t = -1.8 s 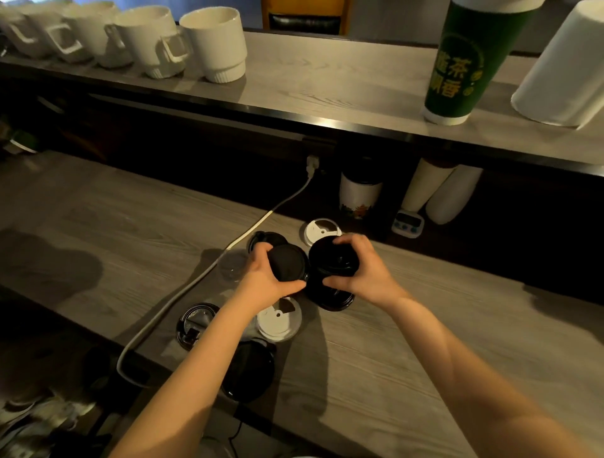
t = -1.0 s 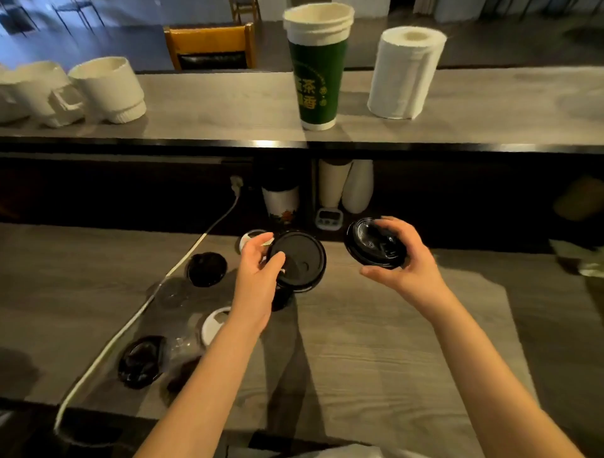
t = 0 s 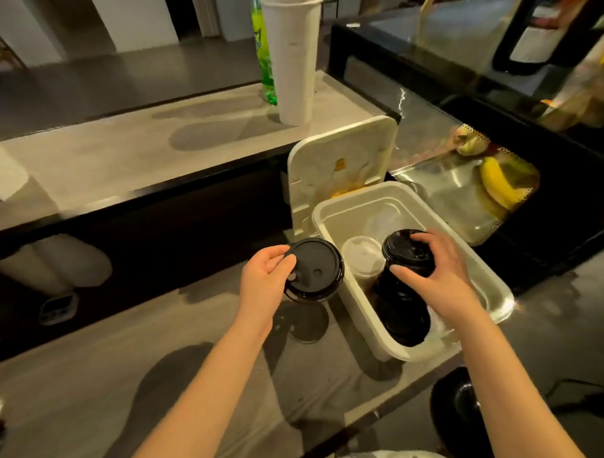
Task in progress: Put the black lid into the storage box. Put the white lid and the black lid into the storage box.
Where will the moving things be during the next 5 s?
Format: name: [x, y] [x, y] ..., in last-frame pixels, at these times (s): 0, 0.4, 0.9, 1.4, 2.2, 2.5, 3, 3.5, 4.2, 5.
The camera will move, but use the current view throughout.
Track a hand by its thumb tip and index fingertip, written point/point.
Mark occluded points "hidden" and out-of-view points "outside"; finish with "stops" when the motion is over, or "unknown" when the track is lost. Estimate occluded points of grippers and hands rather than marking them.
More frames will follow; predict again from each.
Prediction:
matte black lid: [312, 269] [345, 270] [366, 263] [418, 250] [407, 270] [407, 269] stops
glossy black lid: [409, 251] [406, 302] [404, 312] stops
glossy black lid: outside outside outside outside outside outside outside outside outside [5, 382]
left hand: [291, 254]/[290, 244] [326, 254]/[325, 246] [348, 244]/[347, 235] [380, 265]/[368, 263] [374, 272]/[364, 272] [370, 262]/[363, 258] [211, 295]/[200, 269] [3, 453]/outside outside outside
right hand: [391, 269]/[405, 237] [402, 333]/[392, 300] [409, 260]/[406, 246] [418, 239]/[417, 227] [402, 265]/[406, 247] [403, 254]/[410, 244] [257, 278]/[257, 248] [48, 439]/[56, 401] outside [0, 375]/[16, 352]

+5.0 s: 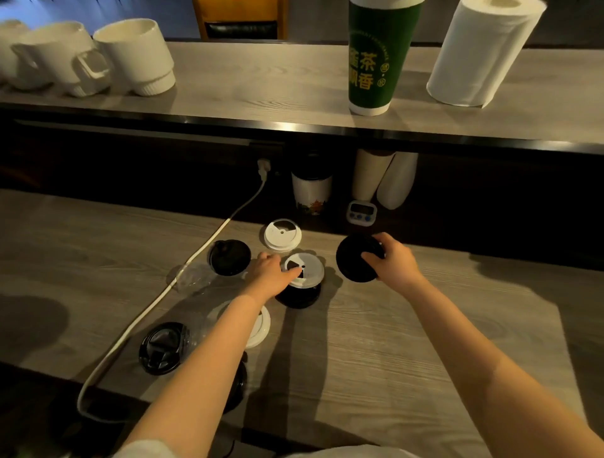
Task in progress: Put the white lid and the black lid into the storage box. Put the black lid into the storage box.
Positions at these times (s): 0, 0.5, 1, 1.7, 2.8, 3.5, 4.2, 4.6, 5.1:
glossy black lid: [360, 258] [365, 270] [423, 260] outside outside outside outside stops
white lid: [304, 270] [308, 275] [355, 258] outside outside outside outside outside outside
left hand: [300, 268]/[278, 260] [304, 262]/[296, 263] [347, 240]/[341, 240] outside outside outside outside outside outside
right hand: [365, 251]/[368, 238] [370, 264]/[374, 251] [437, 257]/[443, 235] outside outside outside outside outside outside

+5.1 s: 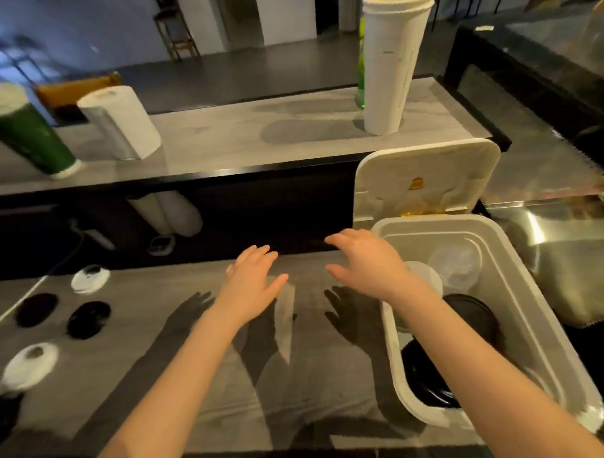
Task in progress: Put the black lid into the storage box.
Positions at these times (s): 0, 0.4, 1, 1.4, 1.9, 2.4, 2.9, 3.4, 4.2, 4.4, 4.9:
glossy black lid: [89, 319] [89, 319] [89, 319] [91, 320] [30, 310] [33, 337] [20, 353] [29, 334] [102, 304] [175, 293] [362, 284]
matte black lid: hidden outside outside outside outside outside outside outside [47, 317] [112, 300] [285, 275]
left hand: [286, 272]/[276, 247] [152, 325]/[140, 307] [61, 340]/[53, 319] [90, 334]/[77, 303] [30, 330]/[5, 288] outside [7, 426]/outside outside [41, 303]/[36, 303] [104, 282]/[104, 280] [274, 251]/[276, 245]
right hand: [321, 261]/[321, 228] [199, 306]/[199, 280] [91, 331]/[102, 309] [89, 325]/[105, 304] [16, 311]/[26, 294] [24, 336]/[33, 320] [6, 354]/[23, 333] [19, 334]/[32, 315] [104, 298]/[107, 280] [176, 288]/[189, 271] [375, 274]/[375, 257]

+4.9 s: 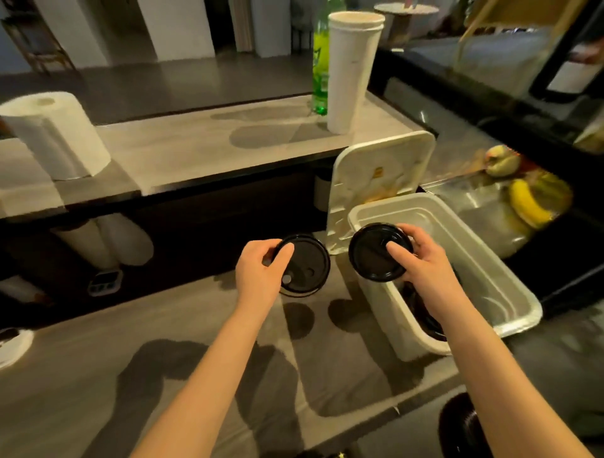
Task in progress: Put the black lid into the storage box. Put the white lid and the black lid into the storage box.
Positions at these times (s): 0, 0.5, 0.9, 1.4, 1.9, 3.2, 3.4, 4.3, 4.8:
glossy black lid: [380, 252] [439, 306] [434, 311] [434, 311] [434, 311] hidden hidden hidden hidden
matte black lid: [301, 265] [387, 254] [407, 251] [454, 234] [442, 271] hidden hidden hidden hidden
left hand: [287, 244]/[283, 239] [365, 233]/[358, 232] [385, 229]/[378, 231] [411, 241]/[405, 231] [405, 258]/[399, 264] [141, 356]/[115, 337] [51, 397]/[26, 381] outside outside
right hand: [386, 243]/[386, 228] [439, 291]/[437, 289] [443, 260]/[440, 244] [454, 225]/[451, 210] [442, 260]/[437, 240] [194, 325]/[188, 300] [111, 361]/[109, 335] outside outside

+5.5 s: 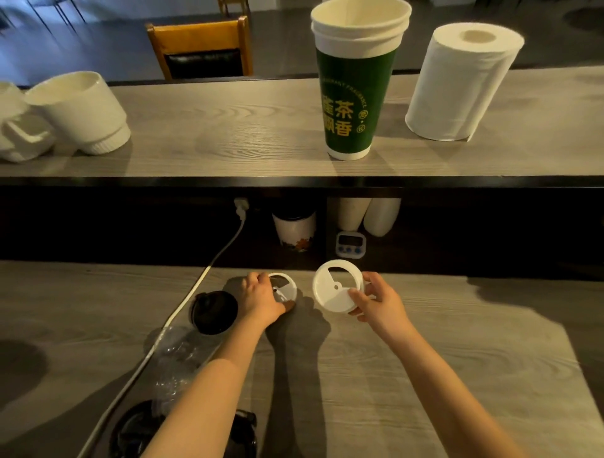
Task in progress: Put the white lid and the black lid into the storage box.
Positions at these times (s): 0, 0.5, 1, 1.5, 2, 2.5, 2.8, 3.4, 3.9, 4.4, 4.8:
white lid with cutout: [338, 285] [329, 294] [316, 311] [239, 344] [181, 357] [181, 362] [218, 338] [478, 301] outside outside outside
white lid with cutout: [280, 288] [302, 297] [310, 310] [243, 336] [187, 349] [187, 354] [222, 331] [460, 292] outside outside outside
black lid with stopper strap: [242, 434] [242, 434] [242, 434] [242, 434] [218, 446] [241, 440] [284, 387] [602, 340] outside outside outside
left hand: [291, 300]/[264, 271] [318, 323]/[288, 271] [334, 339]/[294, 277] [227, 357]/[219, 341] [170, 372]/[157, 352] [177, 371]/[163, 361] [210, 349]/[198, 333] [456, 310]/[438, 282] outside outside outside
right hand: [349, 288]/[353, 274] [336, 299]/[335, 287] [315, 311]/[318, 302] [273, 366]/[275, 341] outside/[215, 400] outside/[231, 407] [279, 402]/[280, 357] outside outside outside outside

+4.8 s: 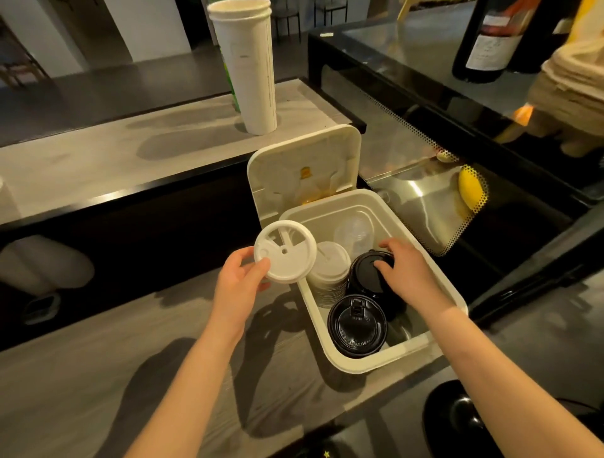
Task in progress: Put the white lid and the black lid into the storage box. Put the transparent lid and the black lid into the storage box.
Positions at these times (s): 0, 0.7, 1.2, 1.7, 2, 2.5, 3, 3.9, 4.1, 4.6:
white lid with cutout: [285, 251] [325, 233] [334, 257] [334, 258] [336, 260] [329, 261] [329, 261] hidden hidden hidden
white lid with cutout: [285, 251] [325, 231] [334, 255] [334, 257] [336, 258] [329, 259] [329, 259] hidden hidden hidden
black lid with stopper strap: [377, 274] [376, 280] [375, 278] [375, 278] [377, 278] [375, 288] [375, 288] hidden hidden hidden
left hand: [267, 257]/[262, 246] [308, 227]/[313, 229] [320, 241]/[322, 234] [331, 261]/[324, 258] [338, 266]/[338, 248] [308, 241]/[301, 215] [104, 310]/[78, 287] outside outside outside
right hand: [374, 260]/[380, 242] [369, 275]/[377, 256] [368, 274]/[376, 255] [367, 276]/[375, 254] [370, 273]/[377, 252] [342, 245]/[344, 221] [174, 287]/[169, 253] outside outside outside

